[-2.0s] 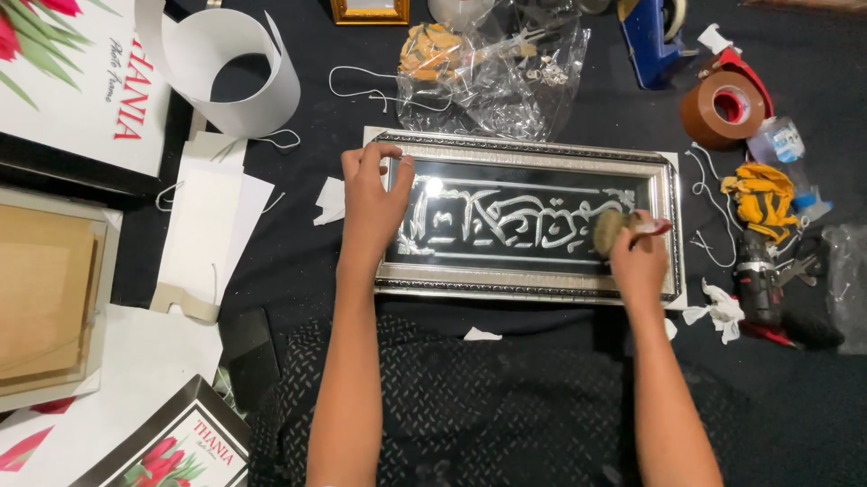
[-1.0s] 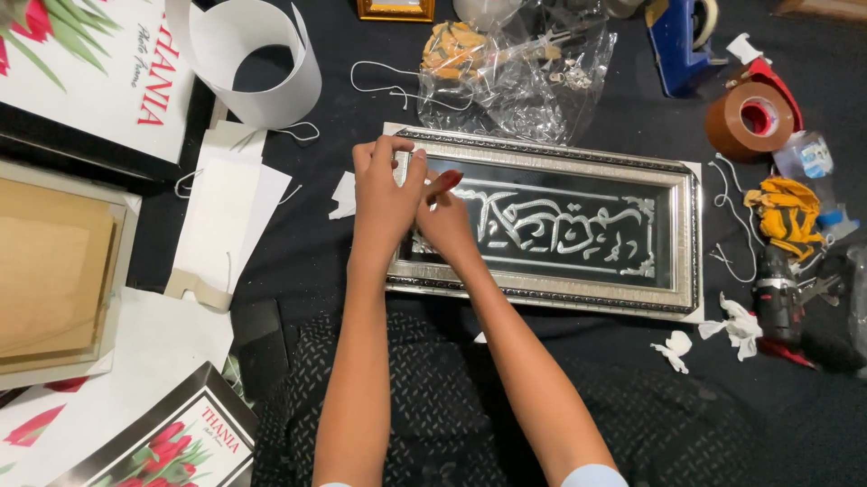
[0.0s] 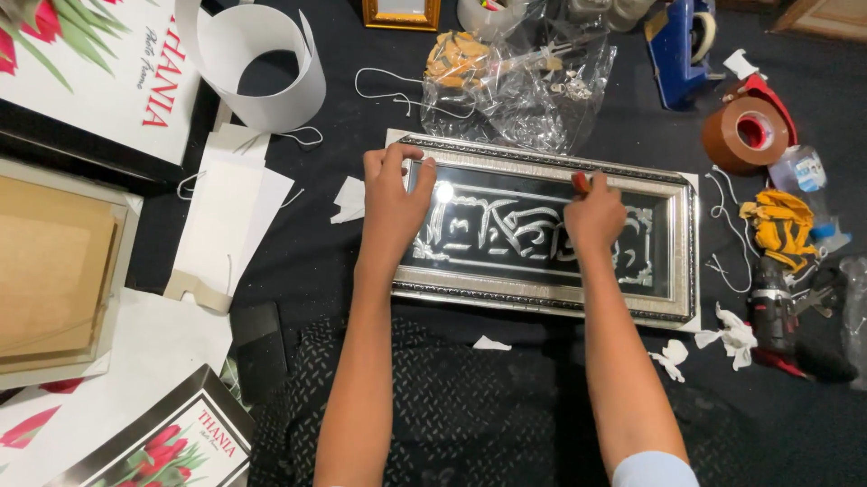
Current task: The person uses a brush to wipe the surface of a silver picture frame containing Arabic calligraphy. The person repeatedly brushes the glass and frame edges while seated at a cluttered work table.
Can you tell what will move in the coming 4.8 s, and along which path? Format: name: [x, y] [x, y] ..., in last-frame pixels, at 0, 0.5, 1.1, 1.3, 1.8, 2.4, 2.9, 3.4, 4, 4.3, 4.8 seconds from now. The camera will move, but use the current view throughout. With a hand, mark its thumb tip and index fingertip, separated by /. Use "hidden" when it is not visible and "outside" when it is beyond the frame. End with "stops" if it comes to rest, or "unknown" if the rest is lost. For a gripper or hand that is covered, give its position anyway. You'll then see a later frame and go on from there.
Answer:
paintbrush with red-tipped wooden handle: [581, 187] [476, 176] [426, 205] [473, 253] [511, 244] [409, 206] [533, 269] [480, 259] [467, 271] [541, 274] [452, 251]
left hand: [430, 164]/[422, 161] [403, 140]/[396, 144] [388, 153]/[397, 155] [463, 243]/[457, 209] [499, 271]/[518, 246] [403, 217]/[415, 196] [545, 285]/[538, 271] [493, 275]/[487, 253] [458, 282]/[467, 266] [559, 293]/[551, 277] [442, 261]/[450, 241]
right hand: [583, 203]/[593, 180] [482, 191]/[487, 167] [426, 221]/[414, 195] [462, 262]/[455, 247] [580, 287]/[585, 273] [580, 290]/[574, 284] [571, 290]/[563, 285] [589, 289]/[581, 285] [576, 287]/[573, 285] [581, 277]/[573, 275] [592, 284]/[585, 281]

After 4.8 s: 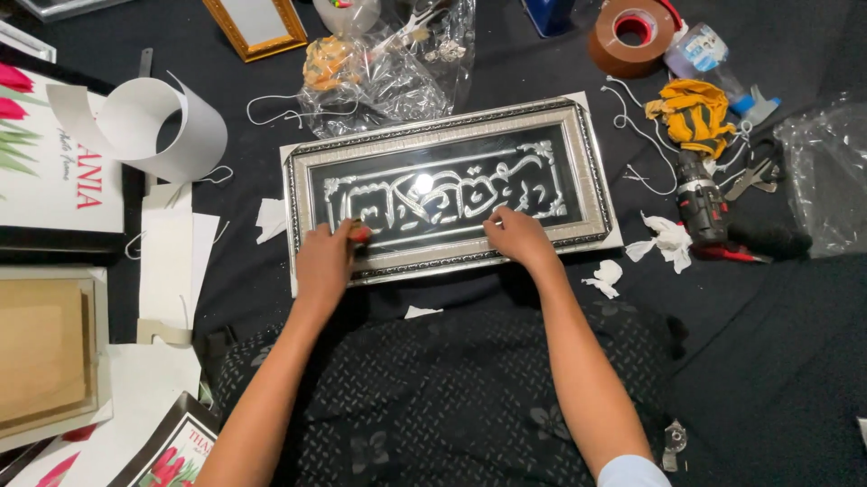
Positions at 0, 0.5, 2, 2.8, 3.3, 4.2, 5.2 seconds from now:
paintbrush with red-tipped wooden handle: [356, 235] [403, 242] [474, 229] [420, 230] [408, 232] [410, 217] [430, 245]
silver metal wristwatch: [675, 438] [675, 438] [675, 438] [675, 438] [683, 428] [436, 302] [430, 303]
left hand: [349, 247]/[351, 227] [383, 254]/[387, 243] [490, 242]/[478, 235] [426, 236]/[424, 225] [416, 241]/[411, 249] [414, 231]/[411, 221] [419, 258]/[428, 239]
right hand: [485, 228]/[488, 227] [484, 233]/[488, 231] [497, 219]/[499, 222] [691, 381]/[699, 377] [690, 428]/[686, 425] [429, 313]/[454, 293] [439, 264]/[434, 218]

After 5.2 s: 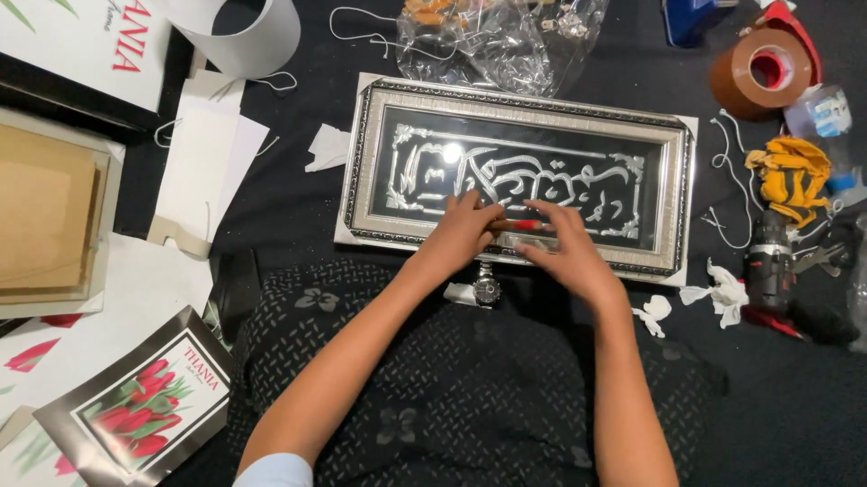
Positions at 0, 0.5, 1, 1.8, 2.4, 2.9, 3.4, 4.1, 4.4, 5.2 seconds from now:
paintbrush with red-tipped wooden handle: [501, 226] [601, 217] [645, 216] [575, 217] [662, 226] [514, 230] [669, 228] [579, 222] [546, 212] [618, 220]
left hand: [485, 236]/[500, 219] [486, 224]/[472, 218] [477, 320]/[469, 320] [460, 180]/[450, 184] [449, 164]/[438, 165] [453, 167]/[441, 164] [445, 159]/[435, 163] [455, 179]/[444, 173] [457, 183]/[445, 180] [454, 171]/[442, 166]
right hand: [522, 252]/[527, 202] [576, 217]/[586, 210] [618, 224]/[630, 230] [540, 216]/[551, 209] [647, 235]/[646, 221] [482, 230]/[489, 204] [659, 224]/[662, 209] [563, 234]/[575, 222] [524, 202]/[521, 189] [588, 232]/[599, 221]

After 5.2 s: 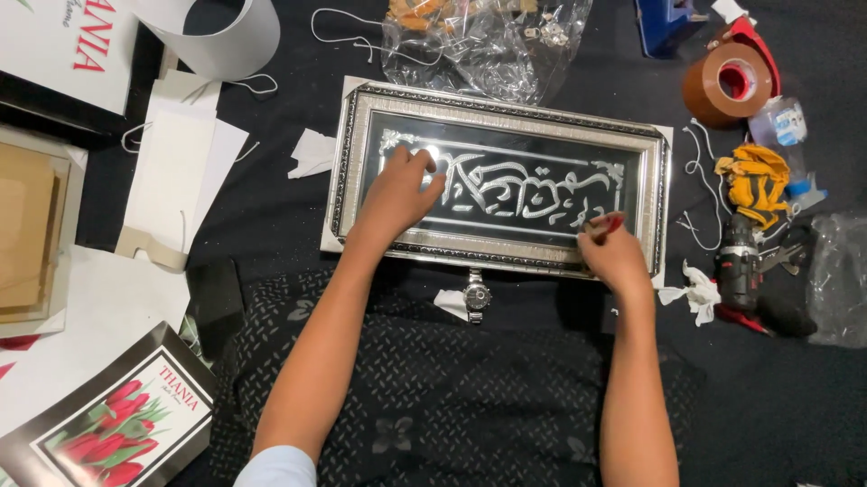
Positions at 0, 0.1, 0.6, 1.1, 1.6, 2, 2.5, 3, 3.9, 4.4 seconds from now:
paintbrush with red-tipped wooden handle: [601, 227] [580, 234] [509, 216] [443, 211] [588, 233] [439, 220] [445, 186] [479, 206] [425, 170] [378, 193]
left hand: [444, 181]/[431, 176] [449, 182]/[435, 175] [448, 175]/[434, 171] [397, 142]/[389, 141] [382, 127]/[372, 118] [353, 107]/[351, 106] [313, 104]/[318, 106] [316, 101]/[321, 106] [323, 97]/[328, 102] [314, 98]/[317, 104]
right hand: [573, 239]/[583, 228] [567, 244]/[581, 231] [498, 230]/[504, 230] [422, 199]/[426, 200] [584, 235]/[591, 228] [433, 226]/[438, 218] [424, 176]/[432, 165] [476, 210]/[478, 187] [420, 179]/[421, 154] [347, 183]/[354, 191]

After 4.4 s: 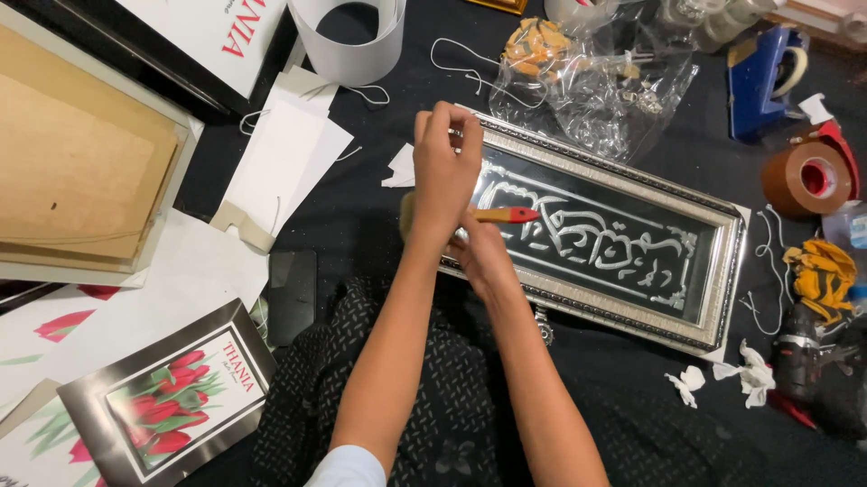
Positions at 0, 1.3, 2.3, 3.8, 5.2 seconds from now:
paintbrush with red-tipped wooden handle: [474, 216] [565, 209] [634, 296] [607, 292] [530, 238]
left hand: [475, 124]/[473, 130] [453, 110]/[455, 125] [478, 124]/[478, 132] [469, 126]/[475, 138] [476, 130]/[482, 141]
right hand: [451, 202]/[448, 209] [549, 202]/[557, 183] [607, 293]/[612, 281] [601, 287]/[598, 282] [531, 242]/[528, 239]

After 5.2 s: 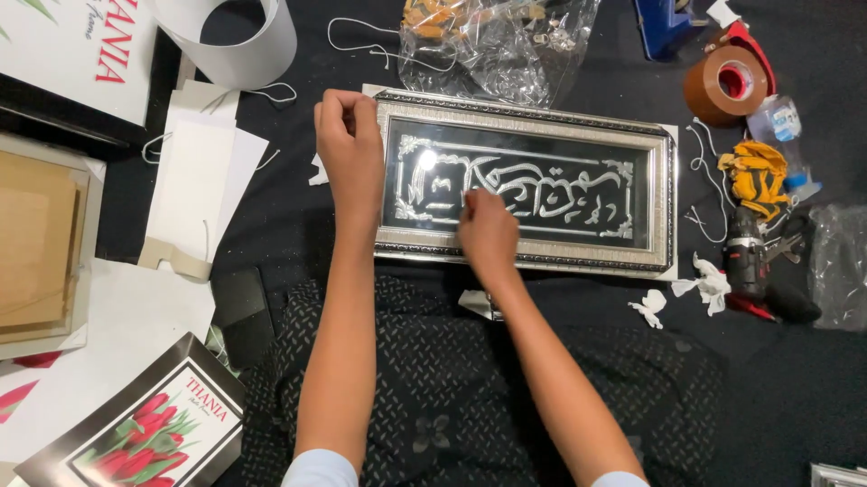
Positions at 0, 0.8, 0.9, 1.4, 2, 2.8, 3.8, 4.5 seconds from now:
paintbrush with red-tipped wooden handle: [469, 203] [478, 194] [517, 198] [669, 215] [546, 195] [426, 179] [680, 206] [426, 170]
left hand: [364, 105]/[373, 115] [359, 103]/[362, 110] [362, 104]/[366, 113] [362, 104]/[371, 115] [377, 105]/[380, 118] [379, 103]/[382, 116] [381, 104]/[388, 116] [386, 105]/[389, 115]
right hand: [470, 206]/[467, 204] [464, 194]/[471, 184] [502, 197]/[510, 188] [682, 222]/[692, 216] [548, 206]/[554, 202] [396, 174]/[407, 165] [679, 212]/[699, 189] [410, 170]/[416, 175]

